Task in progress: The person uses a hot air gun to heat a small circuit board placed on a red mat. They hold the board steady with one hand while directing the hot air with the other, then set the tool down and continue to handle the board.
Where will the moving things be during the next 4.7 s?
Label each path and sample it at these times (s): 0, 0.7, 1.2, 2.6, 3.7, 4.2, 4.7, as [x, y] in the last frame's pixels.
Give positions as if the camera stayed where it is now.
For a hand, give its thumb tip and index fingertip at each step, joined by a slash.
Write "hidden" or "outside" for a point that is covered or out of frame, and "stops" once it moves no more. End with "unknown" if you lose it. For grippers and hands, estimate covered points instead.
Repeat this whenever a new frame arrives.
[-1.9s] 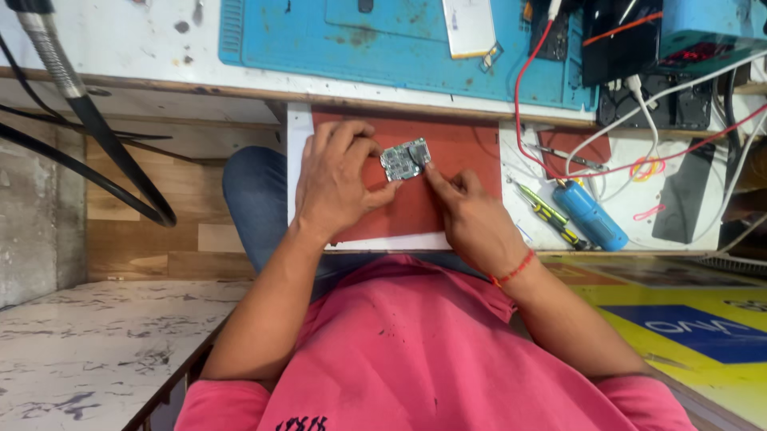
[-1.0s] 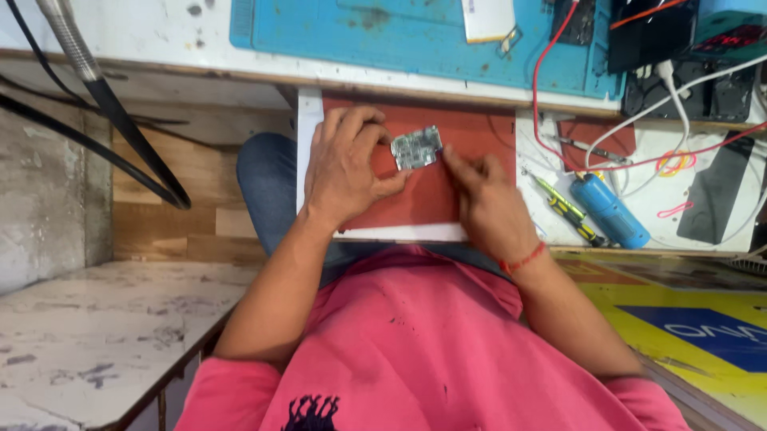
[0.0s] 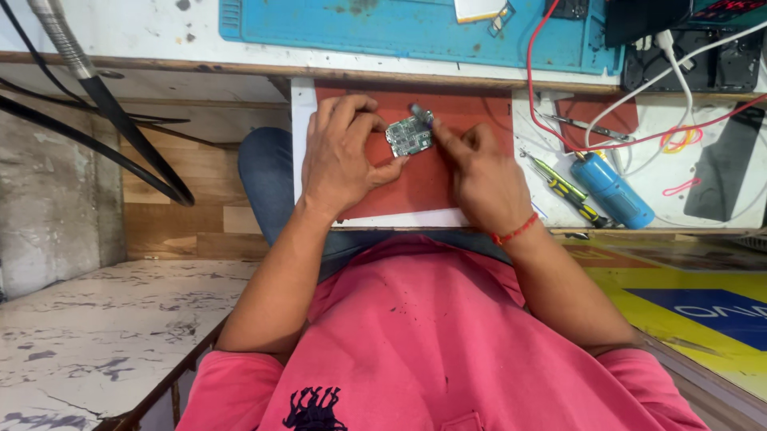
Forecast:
small green circuit board: [409, 135] [415, 135] [413, 131] [426, 152] [411, 147] stops
small dark cleaning brush: [423, 116] [410, 145] [405, 143] [439, 128] [409, 156] [406, 154] [398, 157]
left hand: [405, 157]/[387, 125] [405, 162]/[387, 128] [404, 161]/[385, 125] [413, 179]/[394, 146] [403, 170]/[385, 136] [403, 169]/[386, 128] [402, 168]/[390, 122]
right hand: [458, 167]/[434, 128] [454, 179]/[422, 148] [450, 182]/[420, 154] [474, 178]/[453, 140] [452, 192]/[420, 155] [445, 186]/[414, 155] [443, 189]/[411, 159]

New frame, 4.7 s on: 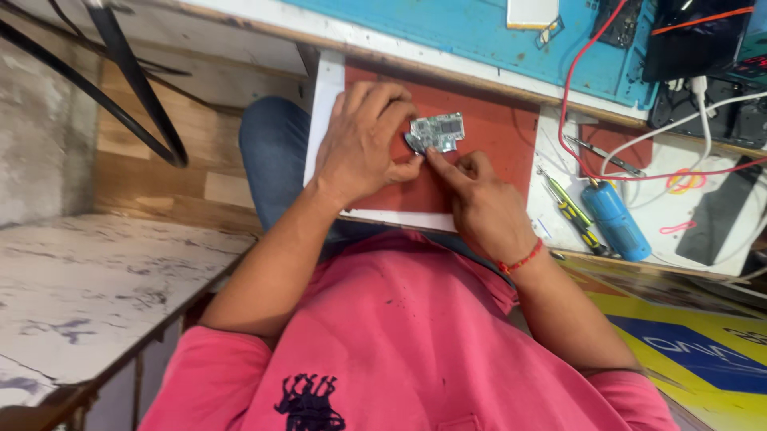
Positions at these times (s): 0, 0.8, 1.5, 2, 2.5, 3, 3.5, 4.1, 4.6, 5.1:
small dark cleaning brush: [418, 145] [453, 126] [452, 128] [443, 115] [465, 110] [467, 112] [463, 110] [437, 144] [453, 139] [454, 147]
right hand: [459, 186]/[432, 148] [486, 174]/[463, 138] [490, 175]/[460, 135] [475, 167]/[453, 127] [496, 169]/[478, 129] [495, 166]/[477, 128] [490, 165]/[475, 127] [480, 190]/[449, 147] [486, 186]/[464, 140] [476, 185]/[456, 132]

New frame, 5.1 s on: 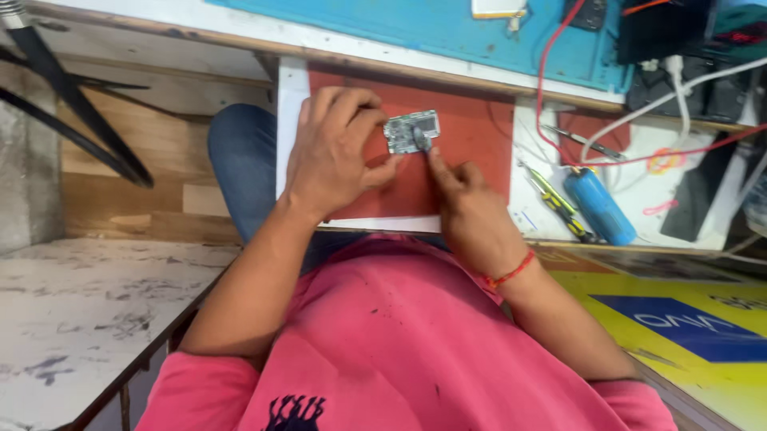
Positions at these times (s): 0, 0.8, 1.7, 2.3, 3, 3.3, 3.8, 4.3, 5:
small green circuit board: [411, 132] [423, 117] [420, 122] [415, 122] [415, 124] [411, 134] [412, 119] stops
small dark cleaning brush: [422, 141] [418, 127] [406, 139] [421, 118] [407, 128] [422, 106] [434, 95] [436, 101] [404, 128]
left hand: [404, 152]/[393, 101] [403, 146]/[390, 106] [406, 147]/[395, 106] [405, 145]/[395, 100] [399, 149]/[385, 106] [405, 156]/[386, 113] stops
right hand: [448, 178]/[423, 125] [461, 171]/[432, 138] [460, 173]/[430, 133] [462, 169]/[428, 116] [449, 172]/[418, 131] [448, 154]/[433, 117] [466, 158]/[445, 112] [470, 162]/[449, 122] [441, 174]/[418, 137]

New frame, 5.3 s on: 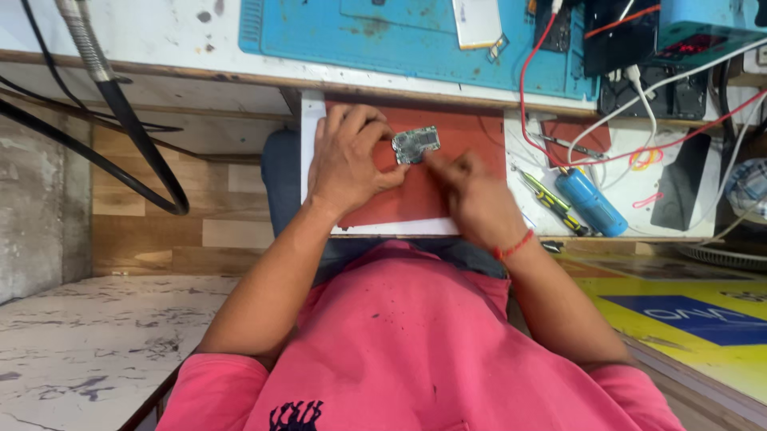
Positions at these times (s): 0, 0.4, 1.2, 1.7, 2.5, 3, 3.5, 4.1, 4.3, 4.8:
small dark cleaning brush: [417, 151] [423, 131] [403, 156] [419, 154] [425, 126] [424, 128] [437, 131] [413, 155] [423, 131] [421, 142]
left hand: [402, 170]/[388, 142] [401, 170]/[391, 139] [400, 170]/[390, 128] [403, 167]/[394, 128] [405, 171]/[394, 129] [408, 165]/[399, 125] [406, 171]/[397, 131] [409, 169]/[396, 135] stops
right hand: [453, 187]/[428, 156] [453, 179]/[429, 145] [434, 183]/[411, 155] [458, 190]/[432, 158] [454, 166]/[437, 135] [459, 169]/[436, 130] [475, 174]/[451, 134] [455, 184]/[423, 153] [458, 178]/[437, 142] [460, 182]/[433, 147]

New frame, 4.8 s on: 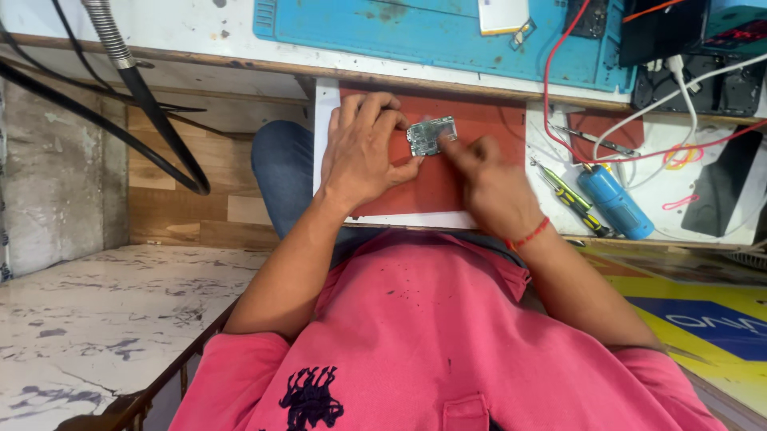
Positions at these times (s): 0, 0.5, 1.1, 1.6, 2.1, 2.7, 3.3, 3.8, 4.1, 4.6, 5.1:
small dark cleaning brush: [434, 132] [430, 142] [450, 141] [428, 150] [440, 152] [453, 124] [432, 143] [425, 149] [429, 135] [428, 133] [421, 142]
left hand: [416, 160]/[403, 127] [416, 160]/[403, 126] [414, 159]/[400, 128] [420, 160]/[408, 126] [422, 157]/[413, 124] [424, 150]/[415, 122] [428, 156]/[417, 119] [428, 161]/[405, 126] [428, 160]/[399, 124] stops
right hand: [474, 173]/[447, 137] [472, 179]/[442, 145] [476, 178]/[459, 135] [475, 185]/[445, 149] [486, 192]/[452, 148] [481, 176]/[465, 133] [474, 180]/[447, 145] [464, 186]/[439, 151] [461, 177]/[441, 139] [464, 175]/[439, 137] [457, 175]/[431, 142]

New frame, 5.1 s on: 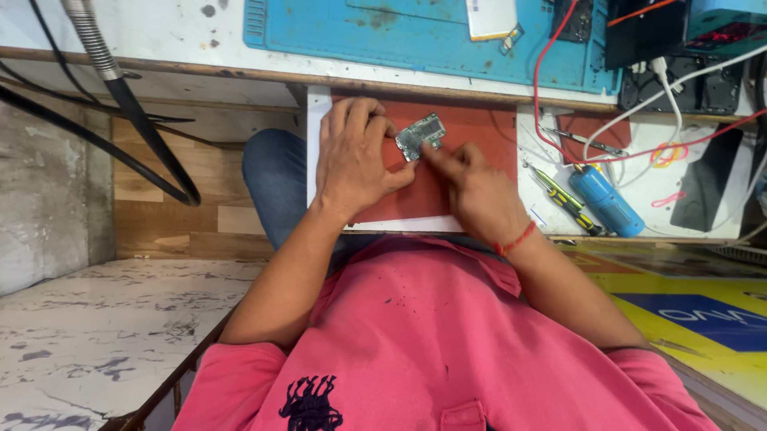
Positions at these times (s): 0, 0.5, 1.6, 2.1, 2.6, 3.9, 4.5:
small dark cleaning brush: [415, 142] [417, 150] [419, 143] [436, 132] [428, 142] [437, 128] [421, 146]
right hand: [452, 175]/[425, 142] [454, 179]/[425, 147] [452, 175]/[427, 142] [471, 171]/[446, 135] [470, 183]/[445, 139] [469, 174]/[440, 139] [460, 178]/[436, 148]

